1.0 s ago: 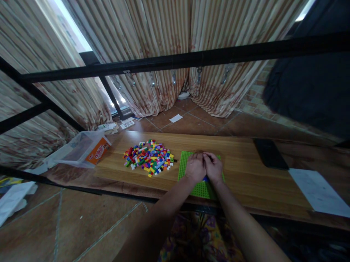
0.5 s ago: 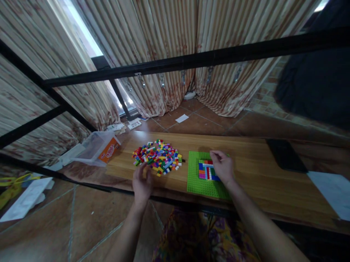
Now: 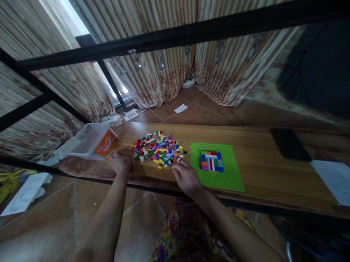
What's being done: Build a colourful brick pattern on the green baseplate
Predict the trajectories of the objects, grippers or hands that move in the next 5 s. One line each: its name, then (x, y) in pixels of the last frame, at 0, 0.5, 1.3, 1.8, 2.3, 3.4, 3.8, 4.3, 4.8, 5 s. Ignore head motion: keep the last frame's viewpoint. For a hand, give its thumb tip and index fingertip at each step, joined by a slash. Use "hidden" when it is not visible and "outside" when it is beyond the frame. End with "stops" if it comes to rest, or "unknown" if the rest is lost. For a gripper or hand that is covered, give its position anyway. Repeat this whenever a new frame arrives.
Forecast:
small green brick: hidden hidden (171, 158) (178, 157) (182, 156) (182, 157) (181, 157) (180, 157) (182, 157) (183, 156)
right hand: (174, 170)/(171, 172) (165, 166)/(166, 165) (171, 160)/(169, 160) (179, 156)/(177, 157) (182, 155)/(180, 157) (181, 151)/(180, 152) (180, 158)/(179, 156) (181, 158)/(179, 158) (182, 158)/(179, 155) (181, 157)/(179, 154)

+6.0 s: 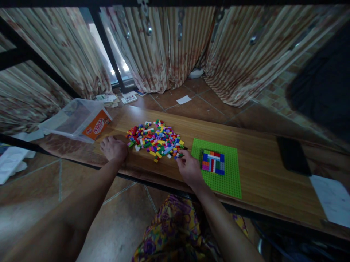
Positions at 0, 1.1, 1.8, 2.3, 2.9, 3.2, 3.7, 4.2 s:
small blue brick: (180, 156) (168, 166) stops
small white brick: hidden (181, 152) (181, 152) (181, 152) (181, 152) (180, 153) (179, 154) (209, 154)
small green brick: (181, 154) (212, 150) (207, 151) (206, 150) (207, 152) (207, 152) (207, 152) hidden
right hand: (180, 158)/(178, 152) (214, 150)/(209, 149) (208, 150)/(205, 152) (208, 150)/(204, 153) (188, 161)/(183, 162) (177, 157)/(175, 158) (178, 160)/(174, 161) (211, 157)/(207, 155)

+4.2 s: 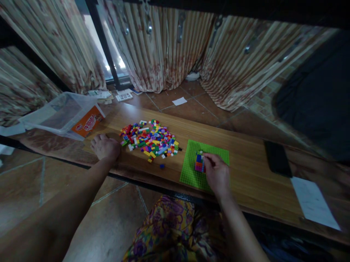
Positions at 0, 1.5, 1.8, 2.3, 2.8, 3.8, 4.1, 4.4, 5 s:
right hand: (205, 158)/(201, 156) (204, 152)/(201, 153) (204, 152)/(201, 153) (205, 152)/(203, 150) (203, 151)/(201, 152) (201, 151)/(198, 154) (200, 152)/(198, 154) (207, 148)/(200, 149) (199, 154)/(195, 153)

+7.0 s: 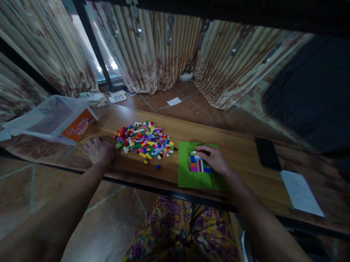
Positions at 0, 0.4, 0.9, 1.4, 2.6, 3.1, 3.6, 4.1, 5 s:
small white brick: (168, 155) (168, 155) (168, 155) (168, 155) hidden hidden (159, 160) (163, 160) (179, 195)
small black brick: hidden hidden hidden hidden hidden hidden hidden (166, 161) (180, 194)
left hand: (105, 143)/(100, 141) (104, 142)/(100, 140) (105, 142)/(99, 139) (105, 142)/(99, 140) (104, 143)/(100, 140) (104, 143)/(101, 141) (104, 143)/(101, 140) (104, 143)/(101, 140) (182, 197)/(180, 202)
right hand: (197, 153)/(194, 150) (195, 152)/(191, 151) (193, 151)/(191, 153) (193, 151)/(191, 153) (163, 161)/(159, 161) (160, 160)/(160, 159) (162, 161)/(161, 160) (163, 163)/(163, 162) (181, 200)/(180, 194)

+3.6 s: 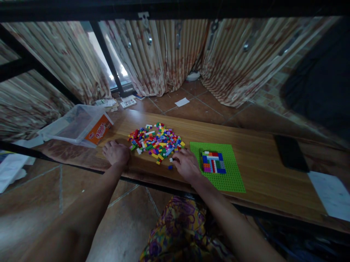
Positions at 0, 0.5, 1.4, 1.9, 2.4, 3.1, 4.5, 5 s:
small white brick: (171, 160) (175, 160) (194, 196) (186, 199) (170, 178) (190, 185) hidden hidden
small black brick: hidden (177, 161) (195, 195) (187, 198) (174, 158) stops
left hand: (119, 145)/(117, 143) (120, 145)/(117, 143) (197, 197)/(195, 202) (188, 199)/(185, 205) (172, 178)/(170, 178) (190, 182)/(189, 186) (195, 166)/(196, 166) (195, 167)/(196, 166)
right hand: (174, 161)/(173, 160) (175, 163)/(175, 163) (195, 200)/(194, 194) (186, 200)/(184, 199) (178, 161)/(172, 156) (192, 183)/(186, 182) (210, 154)/(207, 155) (210, 153)/(206, 156)

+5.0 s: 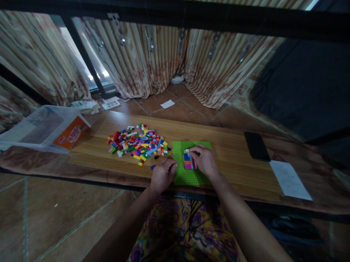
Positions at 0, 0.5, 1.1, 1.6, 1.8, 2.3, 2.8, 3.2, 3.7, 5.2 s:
small white brick: hidden hidden hidden hidden (177, 156) (188, 150) stops
left hand: (176, 165)/(177, 165) (176, 165)/(177, 166) (176, 165)/(178, 166) (174, 162)/(176, 161) (176, 158)/(180, 156) (185, 152)/(189, 152) (186, 151)/(186, 153) (186, 151)/(186, 150) (187, 152)/(188, 155) (185, 162)/(184, 148)
right hand: (190, 151)/(187, 154) (190, 155)/(185, 154) (191, 156)/(185, 154) (191, 155)/(185, 154) (195, 154)/(191, 148) (195, 154)/(191, 150) (195, 154)/(190, 152) (194, 154)/(189, 152) (194, 154)/(190, 153) (205, 151)/(201, 149)

